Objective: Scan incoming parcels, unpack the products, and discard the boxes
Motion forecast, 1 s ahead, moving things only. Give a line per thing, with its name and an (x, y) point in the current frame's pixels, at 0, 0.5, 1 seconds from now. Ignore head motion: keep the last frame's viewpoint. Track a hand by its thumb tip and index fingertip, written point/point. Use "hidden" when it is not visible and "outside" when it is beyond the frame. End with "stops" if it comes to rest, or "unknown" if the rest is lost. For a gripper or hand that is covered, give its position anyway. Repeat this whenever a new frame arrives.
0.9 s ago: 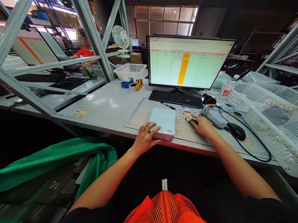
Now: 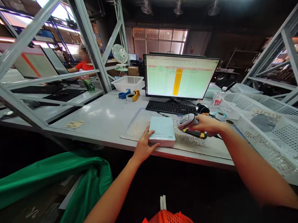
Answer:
grey barcode scanner: (189, 121) (203, 120) (208, 127)
right hand: (189, 131)/(188, 128) (199, 121)/(203, 119) (180, 115)/(180, 113)

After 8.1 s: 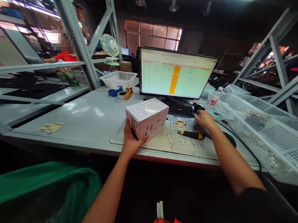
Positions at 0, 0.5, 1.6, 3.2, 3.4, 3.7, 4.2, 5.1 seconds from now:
black and yellow utility knife: (191, 134) (191, 134) (185, 126) (188, 136) (194, 144) (186, 135) (184, 128) (197, 141)
grey barcode scanner: (199, 126) hidden (209, 131) stops
white Growth Power cardboard box: (147, 118) (147, 119) hidden hidden (150, 130) (151, 131) (152, 131) (155, 129)
right hand: (195, 117)/(196, 115) (179, 116)/(181, 115) (183, 128)/(185, 129) (171, 126)/(173, 127) (174, 132)/(176, 133) (171, 121)/(173, 124) (169, 118)/(170, 121) (176, 131)/(180, 134)

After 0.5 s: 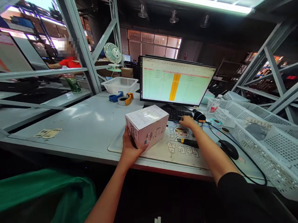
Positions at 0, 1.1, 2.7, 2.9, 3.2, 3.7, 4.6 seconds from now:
black and yellow utility knife: (189, 142) (186, 134) (189, 145) (195, 155) (187, 143) (184, 136) (198, 151)
white Growth Power cardboard box: (147, 126) hidden hidden (150, 137) (151, 138) (152, 138) (155, 136)
right hand: (180, 123)/(181, 122) (184, 135)/(186, 136) (172, 134)/(174, 135) (175, 141)/(177, 142) (172, 128)/(174, 131) (169, 125)/(171, 128) (177, 139)/(181, 142)

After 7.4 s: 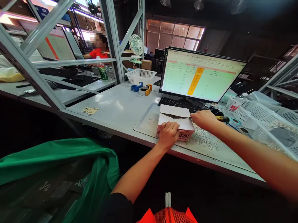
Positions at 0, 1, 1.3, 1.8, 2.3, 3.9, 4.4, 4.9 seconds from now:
white Growth Power cardboard box: (176, 122) (175, 128) (175, 131) (173, 132) (171, 132) (167, 120) (170, 109) (221, 137)
left hand: (180, 129)/(179, 127) (178, 140)/(176, 137) (179, 138)/(177, 131) (187, 122)/(174, 123) (170, 162)/(170, 159) (144, 110)/(144, 110) (146, 97)/(144, 97) (168, 126)/(156, 122)

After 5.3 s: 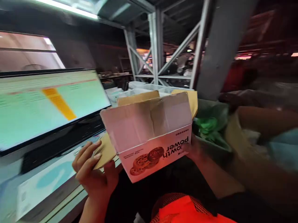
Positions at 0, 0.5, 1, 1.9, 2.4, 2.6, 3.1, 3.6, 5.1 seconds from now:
grey barcode scanner: (128, 126) (128, 126) (128, 126) (124, 125) (120, 133) (121, 134) (121, 130) (128, 130) (128, 130)
white Growth Power cardboard box: (151, 135) outside hidden hidden hidden hidden hidden hidden hidden
white product box with teal swirl: (49, 181) (49, 181) (33, 183) (19, 185) (69, 153) (72, 152) (16, 190) (42, 190) (40, 197)
left hand: (115, 157)/(101, 154) (129, 138)/(122, 117) unknown
right hand: (181, 147)/(173, 131) (268, 71)/outside (180, 113)/(183, 113) (124, 131)/(126, 125) (114, 137)/(116, 133) (115, 137)/(117, 135) (122, 132)/(122, 127) (142, 122)/(142, 117) (143, 121)/(142, 119)

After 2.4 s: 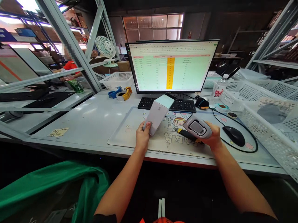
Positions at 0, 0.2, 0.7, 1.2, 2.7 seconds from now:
grey barcode scanner: (198, 128) (198, 130) (195, 121) (202, 126) (202, 126)
white product box with teal swirl: (157, 114) (159, 114) (134, 116) (139, 123) (137, 126)
left hand: (149, 121)/(150, 121) (150, 121)/(150, 121) (126, 126)/(121, 121) (133, 131)/(123, 123) (133, 130)/(123, 124)
right hand: (193, 130)/(196, 127) (193, 131)/(196, 129) (196, 125)/(199, 119) (227, 131)/(229, 125) (229, 132)/(228, 127)

